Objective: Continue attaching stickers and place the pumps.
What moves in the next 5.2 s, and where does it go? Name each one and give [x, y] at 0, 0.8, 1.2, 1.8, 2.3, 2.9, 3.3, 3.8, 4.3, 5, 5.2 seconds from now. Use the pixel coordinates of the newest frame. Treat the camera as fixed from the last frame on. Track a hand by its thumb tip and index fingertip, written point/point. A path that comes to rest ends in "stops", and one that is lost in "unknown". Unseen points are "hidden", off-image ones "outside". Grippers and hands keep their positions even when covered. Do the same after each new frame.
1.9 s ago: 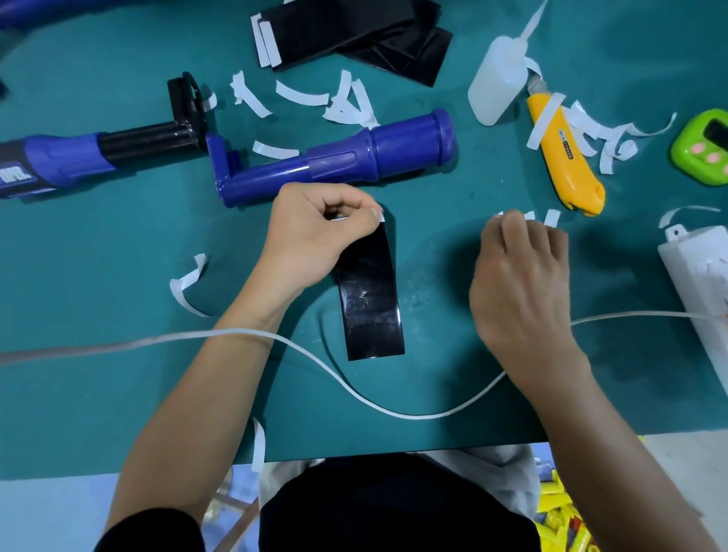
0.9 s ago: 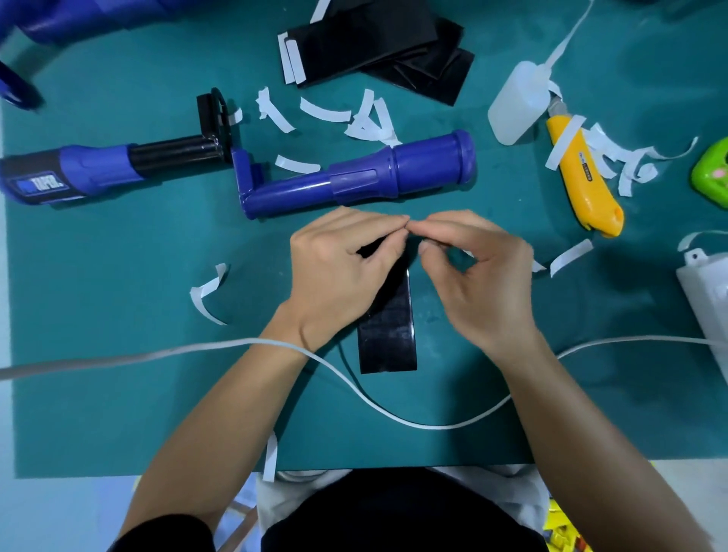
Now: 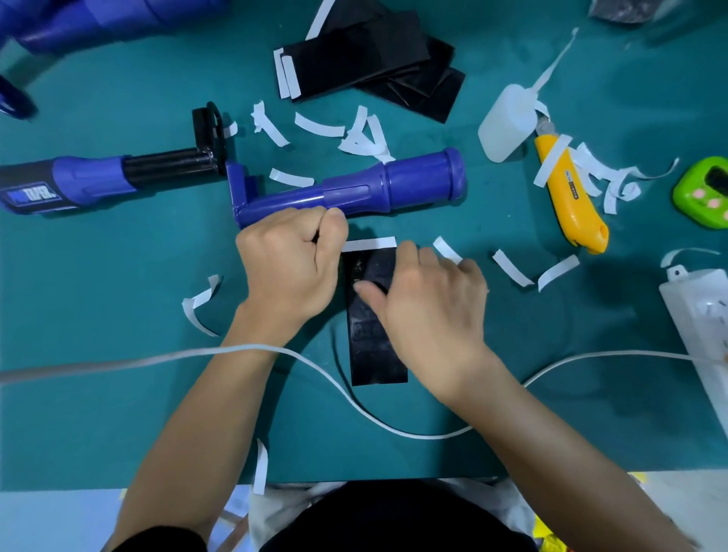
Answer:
black ProTaper sticker: [371, 314] [396, 283] [396, 297] [399, 302] [403, 306] [409, 307] [406, 307] [406, 305] [405, 306] [409, 295] [408, 294]
white sticker backing strip: [369, 244] [371, 219] [381, 227] [379, 231] [383, 238] [376, 232] [375, 233] [374, 233] [379, 238] [384, 230] [384, 232]
left hand: [319, 210]/[311, 254] [371, 225]/[378, 211] [372, 223]/[371, 227] [369, 223]/[374, 239] [363, 238]/[374, 238] [368, 243]/[375, 242] [370, 244]/[380, 244] [370, 245]/[379, 246] [370, 244]/[380, 238] [381, 236]/[389, 229] [387, 233]/[391, 237]
right hand: [359, 284]/[407, 283] [399, 235]/[392, 238] [394, 242]/[385, 248] [397, 246]/[387, 259] [392, 249]/[385, 256] [407, 243]/[402, 262] [401, 245]/[394, 258] [406, 248]/[399, 263] [395, 248]/[384, 253] [408, 239]/[395, 242] [417, 236]/[400, 239]

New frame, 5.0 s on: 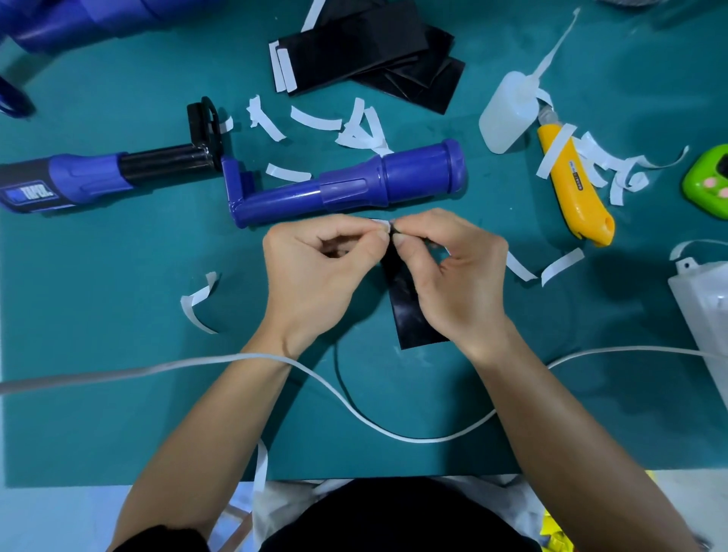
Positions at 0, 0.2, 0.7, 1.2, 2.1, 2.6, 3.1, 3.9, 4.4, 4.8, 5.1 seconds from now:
black ProTaper sticker: [407, 291] [406, 290] [408, 289] [405, 291] [410, 295] [412, 291] [412, 291] [421, 253] [414, 263] [418, 262] [421, 258]
white sticker backing strip: [381, 225] [381, 227] [379, 232] [378, 237] [373, 228] [377, 234] [379, 235] [363, 193] [341, 208] [343, 232] [343, 232]
left hand: [378, 231]/[385, 224] [383, 228]/[388, 232] [378, 237]/[383, 242] [374, 243]/[383, 244] [378, 247]/[387, 253] [375, 248]/[384, 250] [378, 244]/[389, 247] [302, 295]/[301, 292] [320, 210]/[324, 212] [353, 241]/[375, 227] [366, 232]/[375, 219]
right hand: [406, 234]/[392, 237] [415, 231]/[398, 234] [413, 228]/[396, 236] [407, 233]/[392, 236] [397, 246]/[387, 245] [400, 242]/[386, 242] [399, 242]/[387, 242] [464, 196]/[447, 192] [456, 200]/[445, 198] stops

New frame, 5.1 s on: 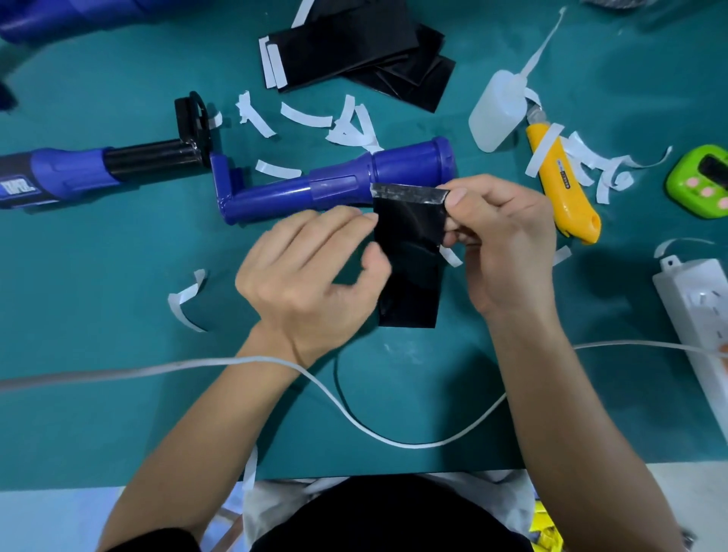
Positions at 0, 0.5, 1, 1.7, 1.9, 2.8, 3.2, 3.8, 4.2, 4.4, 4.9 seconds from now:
black ProTaper sticker: [411, 255] [401, 234] [420, 231] [418, 231] [418, 231] [422, 230] [413, 227] [413, 232] [413, 235] [413, 241] [416, 245]
left hand: [356, 228]/[364, 215] [375, 221]/[398, 200] [387, 214]/[394, 222] [387, 207]/[395, 222] [386, 206]/[395, 221] [398, 217]/[395, 173] [343, 210]/[359, 152] [348, 210]/[347, 132] [372, 173]/[378, 150] [371, 173]/[376, 149] [402, 202]/[376, 148]
right hand: [448, 199]/[435, 196] [441, 208]/[436, 216] [445, 199]/[436, 219] [442, 196]/[439, 220] [442, 196]/[439, 220] [443, 191]/[444, 222] [427, 137]/[450, 118] [435, 150]/[436, 122] [445, 154]/[436, 129] [430, 158]/[433, 135] [445, 155]/[435, 135]

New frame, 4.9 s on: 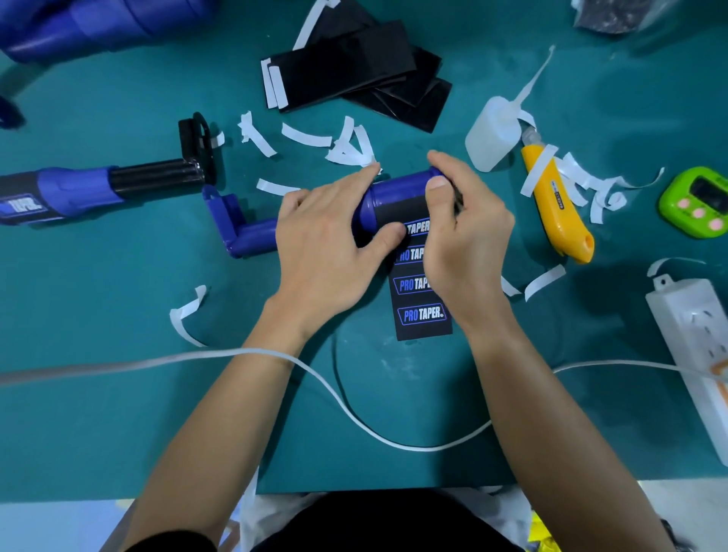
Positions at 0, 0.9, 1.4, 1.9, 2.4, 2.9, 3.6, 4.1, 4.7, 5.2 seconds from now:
black ProTaper sticker: [413, 266] [417, 264] [417, 264] [419, 250] [421, 251] [421, 251] [419, 257] [417, 258] [415, 258] [415, 265]
white glue bottle: [494, 133] [508, 127] [478, 155] stops
yellow utility knife: [556, 199] [556, 199] [556, 199] [569, 180] [582, 189] [493, 230] [454, 231] stops
left hand: [400, 222]/[374, 169] [324, 189]/[340, 168] [305, 182]/[299, 149] [398, 206]/[352, 142] [396, 188]/[366, 148] [393, 188]/[369, 151] [397, 191]/[374, 154] [399, 190]/[376, 157] [398, 192]/[374, 158] [401, 195]/[379, 163]
right hand: [442, 178]/[432, 157] [516, 146]/[519, 119] [541, 184]/[552, 143] [577, 193]/[586, 182] [566, 174]/[585, 175] [482, 242]/[482, 216] [446, 241]/[458, 205] [444, 243]/[469, 190] [445, 245]/[452, 235] [461, 265]/[467, 236]

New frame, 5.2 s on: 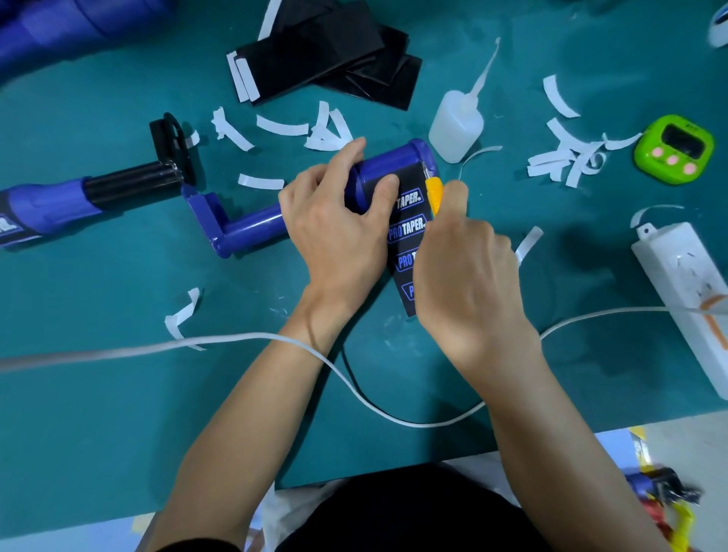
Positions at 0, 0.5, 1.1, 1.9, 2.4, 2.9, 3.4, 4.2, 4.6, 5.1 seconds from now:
yellow utility knife: [436, 201] [444, 202] [442, 203] [437, 193] [442, 204] [486, 196] [515, 184] [543, 198] stops
left hand: [385, 173]/[359, 144] [381, 173]/[357, 147] [383, 172]/[361, 149] [409, 154]/[388, 161] [412, 157]/[391, 159] [409, 158]/[388, 161] [409, 156]/[382, 167] [400, 148]/[386, 163] [334, 228]/[332, 146] [346, 206]/[325, 174]
right hand: [452, 236]/[454, 207] [443, 220]/[456, 164] [437, 216]/[438, 189] [459, 240]/[470, 162] [452, 237]/[469, 171] [481, 218]/[485, 173] [509, 209]/[516, 194] [430, 187]/[433, 152] [428, 174]/[430, 151] [405, 219]/[436, 144]

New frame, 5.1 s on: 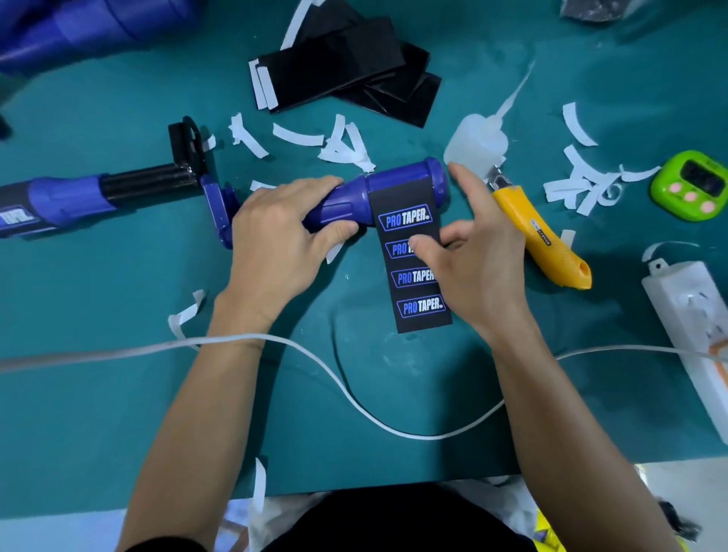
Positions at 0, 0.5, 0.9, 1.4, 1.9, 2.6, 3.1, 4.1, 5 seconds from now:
black ProTaper sticker: [409, 255] [414, 220] [403, 190] [392, 161] [342, 196] [343, 224] [358, 233] stops
all-blue hand pump: [330, 207] [332, 209] [326, 213] [354, 248] [386, 273] [420, 222] [434, 222] [433, 228] [437, 223]
left hand: [355, 220]/[336, 186] [346, 210]/[332, 196] [327, 207]/[338, 226] [368, 198]/[413, 278] [368, 241]/[356, 218] [366, 251]/[327, 201] [378, 258]/[324, 210] [379, 260]/[321, 182] [364, 249]/[356, 214]
right hand: [412, 237]/[449, 164] [431, 226]/[426, 205] [428, 195]/[411, 189] [391, 108]/[391, 91] [318, 204]/[360, 105] [450, 244]/[417, 184] [383, 239]/[393, 243] [384, 240]/[397, 244] [391, 241]/[406, 237]

